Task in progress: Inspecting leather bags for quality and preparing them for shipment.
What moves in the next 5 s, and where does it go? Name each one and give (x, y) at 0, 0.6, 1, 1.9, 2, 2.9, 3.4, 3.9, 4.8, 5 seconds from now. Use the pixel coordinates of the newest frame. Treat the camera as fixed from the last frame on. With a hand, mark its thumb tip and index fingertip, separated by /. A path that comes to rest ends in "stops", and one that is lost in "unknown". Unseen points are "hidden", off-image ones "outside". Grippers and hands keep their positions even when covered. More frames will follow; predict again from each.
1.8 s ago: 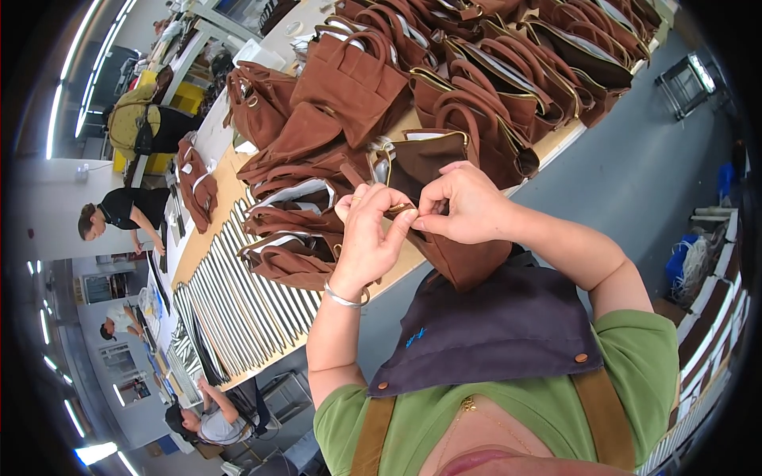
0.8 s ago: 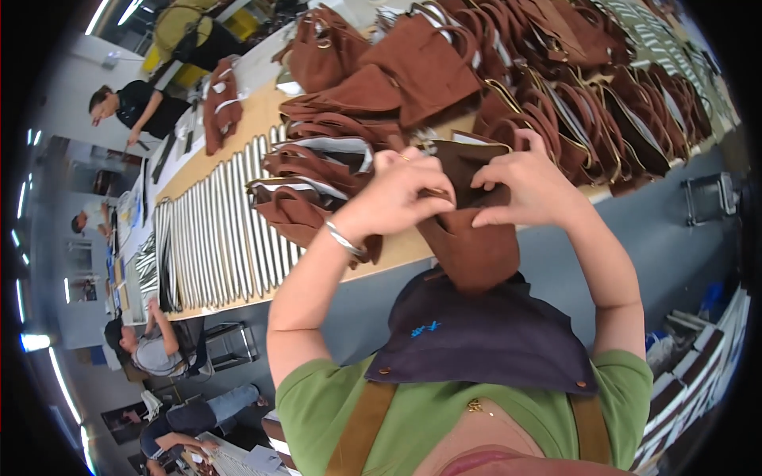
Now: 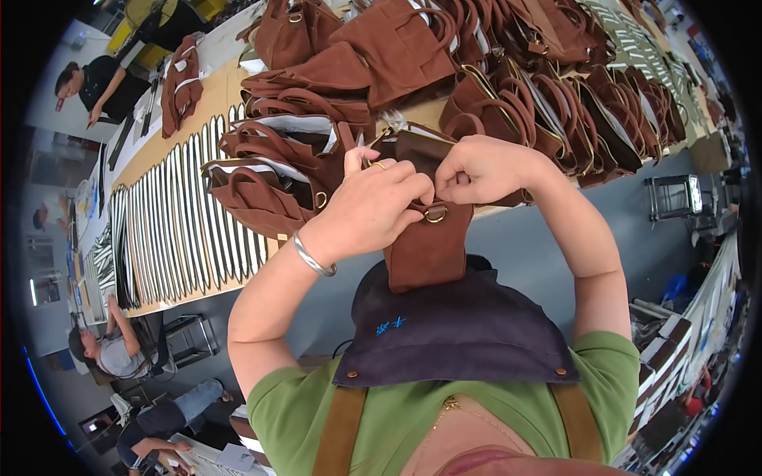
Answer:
brown leather handbag with gold zipper: (426, 208) (425, 204) (426, 203) (421, 205) (422, 205) (424, 202) (422, 206) (421, 209) (426, 197) (396, 171)
left hand: (412, 216)/(418, 205) (413, 208)/(414, 201) (409, 199)/(408, 194) (412, 203)/(413, 198) (416, 203)/(415, 199) (412, 202)/(413, 196) (405, 213)/(399, 205) (411, 214)/(410, 209) (454, 207)/(445, 198) (486, 257)/(481, 227)
right hand: (453, 198)/(449, 198) (457, 191)/(455, 196) (465, 202)/(455, 195) (447, 198)/(441, 195) (447, 197)/(441, 193) (440, 196)/(443, 193) (461, 201)/(456, 196) (452, 204)/(448, 202) (421, 114)/(420, 101) (436, 153)/(391, 126)

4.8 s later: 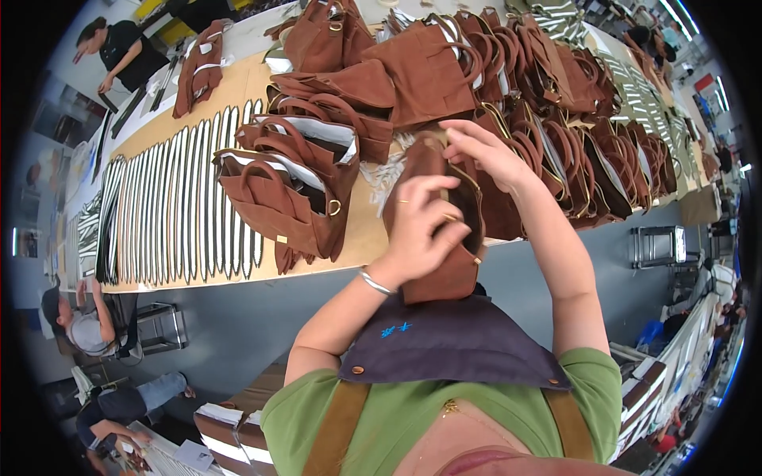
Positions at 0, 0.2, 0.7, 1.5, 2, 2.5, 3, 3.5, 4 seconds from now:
brown leather handbag with gold zipper: (438, 220) (420, 190) (419, 178) (432, 217) stops
left hand: (464, 232)/(456, 223) (491, 280)/(491, 251) (394, 233)/(395, 210) (398, 253)/(417, 245) (403, 232)/(399, 228) (411, 243)/(408, 237) (425, 280)/(437, 264) (427, 253)/(425, 248) (432, 246)/(429, 241)
right hand: (446, 142)/(442, 130) (458, 179)/(422, 149) (460, 183)/(459, 198) (465, 228)/(454, 229) (458, 259)/(447, 233) (453, 224)/(451, 220) (470, 273)/(440, 240) (461, 249)/(449, 242) (454, 247)/(455, 244)

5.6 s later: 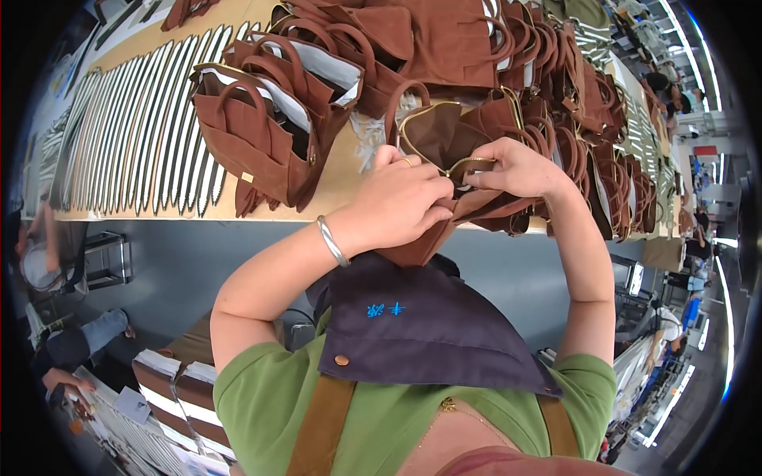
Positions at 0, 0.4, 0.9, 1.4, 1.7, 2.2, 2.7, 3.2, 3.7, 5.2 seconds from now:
left hand: (441, 216)/(439, 205) (449, 213)/(442, 209) (453, 214)/(446, 211) (454, 212)/(446, 210) (455, 212)/(446, 210) (454, 211)/(445, 207) (451, 214)/(446, 201) (442, 217)/(447, 201) (446, 216)/(447, 207) (463, 185)/(459, 175)
right hand: (471, 185)/(466, 182) (468, 191)/(459, 190) (472, 196)/(462, 194) (474, 198)/(461, 196) (474, 198)/(463, 199) (480, 197)/(470, 198) (472, 211)/(466, 204) (472, 211)/(467, 205) (470, 213)/(464, 206) (481, 193)/(487, 187)

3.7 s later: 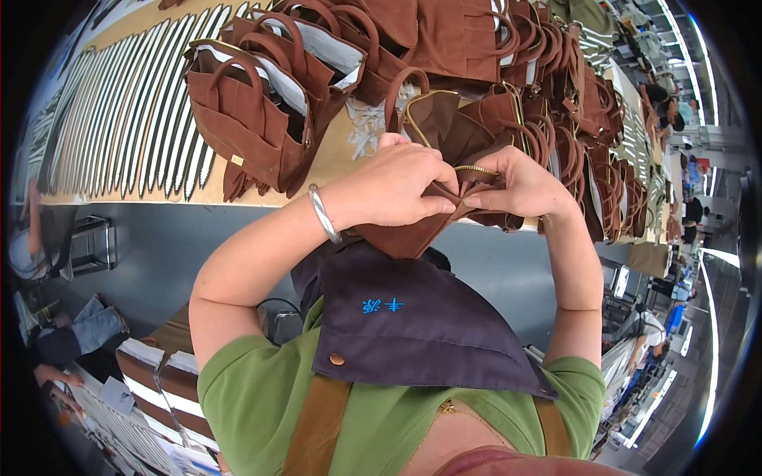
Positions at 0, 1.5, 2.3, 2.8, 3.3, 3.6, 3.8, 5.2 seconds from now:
left hand: (445, 208)/(445, 199) (465, 177)/(461, 166) (469, 195)/(460, 189) (460, 179)/(454, 170) (453, 169)/(454, 168) (451, 169)/(453, 167) (449, 168)/(451, 169) (462, 200)/(458, 188)
right hand: (469, 206)/(463, 198) (481, 186)/(488, 181) (484, 184)/(480, 177) (483, 184)/(485, 175) (478, 185)/(482, 179) (474, 184)/(480, 178) (473, 182)/(479, 178) (489, 183)/(492, 141)

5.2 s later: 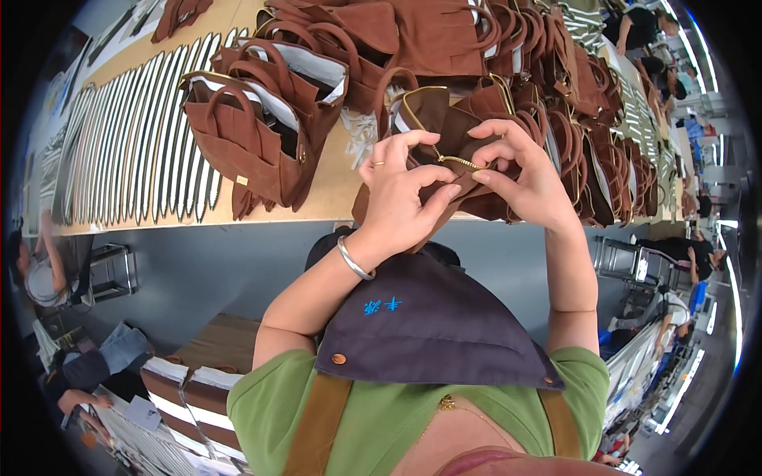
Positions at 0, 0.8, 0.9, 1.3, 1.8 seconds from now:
left hand: (454, 196)/(449, 185) (432, 176)/(440, 167) (388, 142)/(420, 126) (380, 179)/(388, 172) (403, 200)/(406, 193)
right hand: (479, 176)/(475, 135) (473, 190)/(464, 145) (469, 194)/(460, 147) (500, 199)/(491, 174) (444, 190)/(438, 181)

